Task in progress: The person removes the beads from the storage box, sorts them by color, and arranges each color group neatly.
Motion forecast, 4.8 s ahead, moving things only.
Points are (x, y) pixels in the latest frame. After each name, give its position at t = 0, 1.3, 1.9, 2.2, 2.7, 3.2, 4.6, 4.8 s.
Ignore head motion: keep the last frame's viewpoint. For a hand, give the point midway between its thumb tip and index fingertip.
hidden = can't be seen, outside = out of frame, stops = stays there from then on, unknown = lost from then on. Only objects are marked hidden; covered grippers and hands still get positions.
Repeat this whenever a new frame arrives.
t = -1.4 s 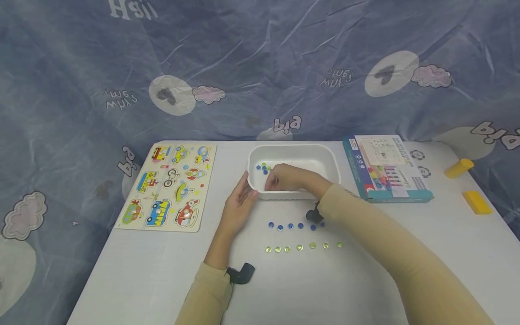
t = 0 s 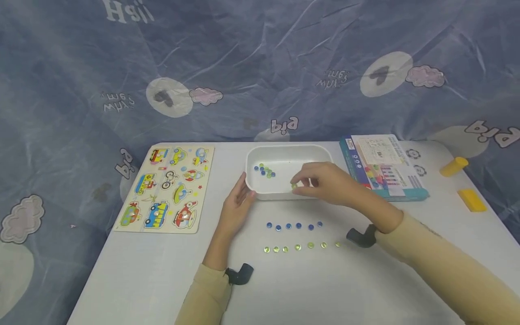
green glass bead: (294, 186) (356, 245) stops
blue glass bead: (273, 174) (273, 174) (273, 174) (273, 174) (273, 174) (273, 174) (302, 180) (318, 193)
right hand: (299, 191) (359, 249) (359, 247) (357, 224) (310, 184) (281, 174) (306, 184) (322, 199)

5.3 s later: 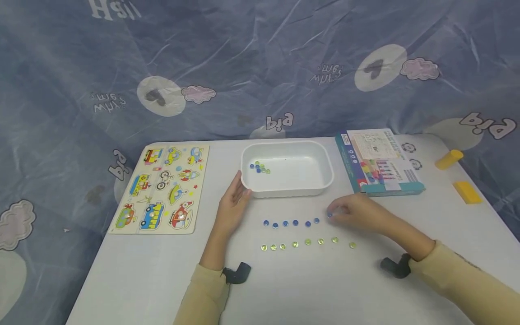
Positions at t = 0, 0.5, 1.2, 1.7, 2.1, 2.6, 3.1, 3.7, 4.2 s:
green glass bead: (267, 171) (267, 171) (267, 171) (267, 171) (267, 171) (266, 171) (270, 174) (330, 208) (352, 227)
right hand: (335, 219) (331, 222) (325, 198) (293, 170) (275, 172) (272, 173) (276, 177) (334, 212) (357, 229)

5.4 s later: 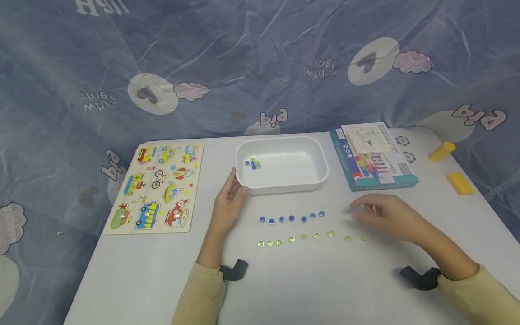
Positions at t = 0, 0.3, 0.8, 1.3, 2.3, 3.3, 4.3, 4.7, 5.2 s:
pale green glass bead: (258, 162) (258, 162) (258, 162) (258, 163) (264, 165) (302, 198) (285, 242) (266, 263) (263, 265)
right hand: (357, 214) (324, 185) (271, 166) (263, 169) (269, 166) (306, 202) (292, 246) (271, 266) (267, 267)

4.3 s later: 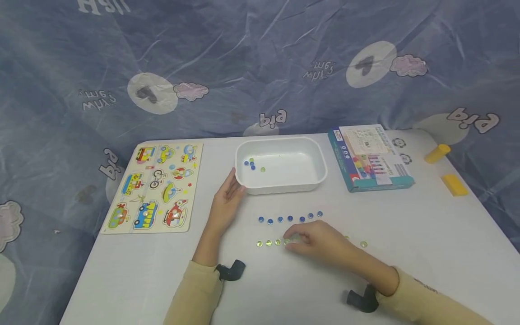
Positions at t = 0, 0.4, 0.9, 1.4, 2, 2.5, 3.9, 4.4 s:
pale green glass bead: (284, 241) (265, 262) stops
green glass bead: (262, 169) (262, 169) (262, 169) (262, 169) (262, 169) (261, 167) (279, 262) (279, 262)
right hand: (291, 245) (270, 266) (266, 267) (278, 191) (269, 167) (267, 167) (282, 265) (281, 262)

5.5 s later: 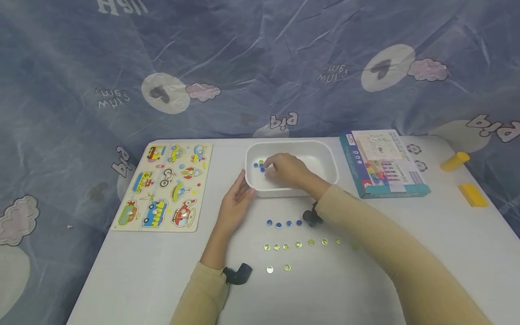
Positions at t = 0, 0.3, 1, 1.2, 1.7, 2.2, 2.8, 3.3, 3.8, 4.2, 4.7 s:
blue glass bead: (262, 170) (263, 169) (272, 169) (293, 176) (343, 203) (342, 216) stops
right hand: (271, 171) (268, 170) (277, 171) (298, 177) (348, 208) (347, 219) (347, 204) (308, 173) (289, 184) (288, 191) (292, 191)

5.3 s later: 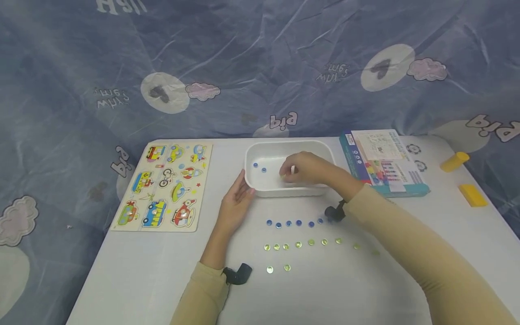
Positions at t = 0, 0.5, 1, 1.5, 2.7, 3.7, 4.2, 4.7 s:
green glass bead: (283, 178) (295, 201) (304, 255) (304, 264) stops
right hand: (289, 178) (300, 204) (311, 260) (309, 268) (299, 197) (269, 172) stops

